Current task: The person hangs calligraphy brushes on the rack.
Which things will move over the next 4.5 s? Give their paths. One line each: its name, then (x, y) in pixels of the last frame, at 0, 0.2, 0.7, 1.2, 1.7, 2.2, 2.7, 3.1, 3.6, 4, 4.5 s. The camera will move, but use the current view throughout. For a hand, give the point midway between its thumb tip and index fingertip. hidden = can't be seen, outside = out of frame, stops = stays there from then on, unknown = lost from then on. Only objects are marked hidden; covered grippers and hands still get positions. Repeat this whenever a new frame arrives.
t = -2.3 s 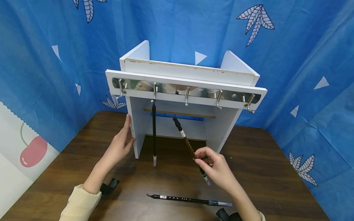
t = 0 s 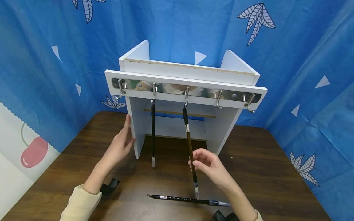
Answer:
right hand: (192, 162) (192, 163) (192, 164) (192, 166) (191, 168) (191, 168) (190, 168) (189, 169) (189, 168) (189, 166) (188, 164)

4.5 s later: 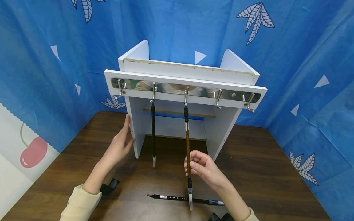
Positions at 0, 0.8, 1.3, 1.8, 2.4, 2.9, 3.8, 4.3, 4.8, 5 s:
brown-shafted calligraphy brush: (188, 155) (188, 156) (187, 154) (187, 150) (185, 146) (183, 145) (178, 138) stops
right hand: (188, 164) (188, 164) (187, 163) (187, 158) (184, 153) (182, 152) (185, 160) (194, 166) (192, 177) (186, 188)

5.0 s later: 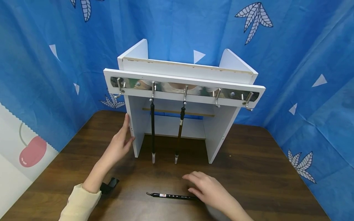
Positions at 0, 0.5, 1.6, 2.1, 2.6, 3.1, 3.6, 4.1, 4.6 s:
right hand: (185, 186) (182, 198) (179, 203) (179, 203) (178, 204) (178, 206) (179, 206) (179, 204) (179, 200)

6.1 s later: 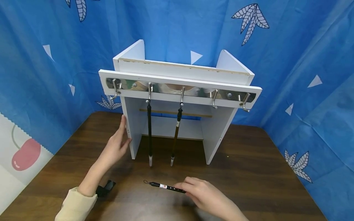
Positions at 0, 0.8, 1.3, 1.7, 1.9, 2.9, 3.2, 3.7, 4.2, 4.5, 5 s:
black calligraphy brush with white label: (189, 192) (191, 189) (193, 185) (195, 184) (195, 184) (197, 179) (197, 178) (199, 176) (202, 168) (203, 160) (209, 152)
right hand: (179, 194) (182, 188) (185, 185) (186, 183) (186, 183) (188, 173) (188, 172) (189, 170) (196, 162) (202, 158) (209, 152)

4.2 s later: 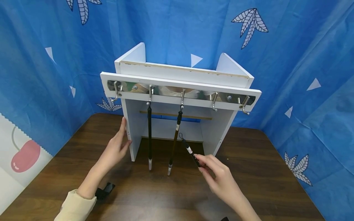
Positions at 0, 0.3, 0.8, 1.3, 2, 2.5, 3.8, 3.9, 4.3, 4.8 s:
black calligraphy brush with white label: (202, 170) (204, 162) (209, 154) (214, 152) (215, 151) (215, 151) (210, 149) (210, 149) stops
right hand: (196, 164) (202, 160) (210, 154) (215, 152) (216, 150) (216, 149) (212, 145) (211, 145) stops

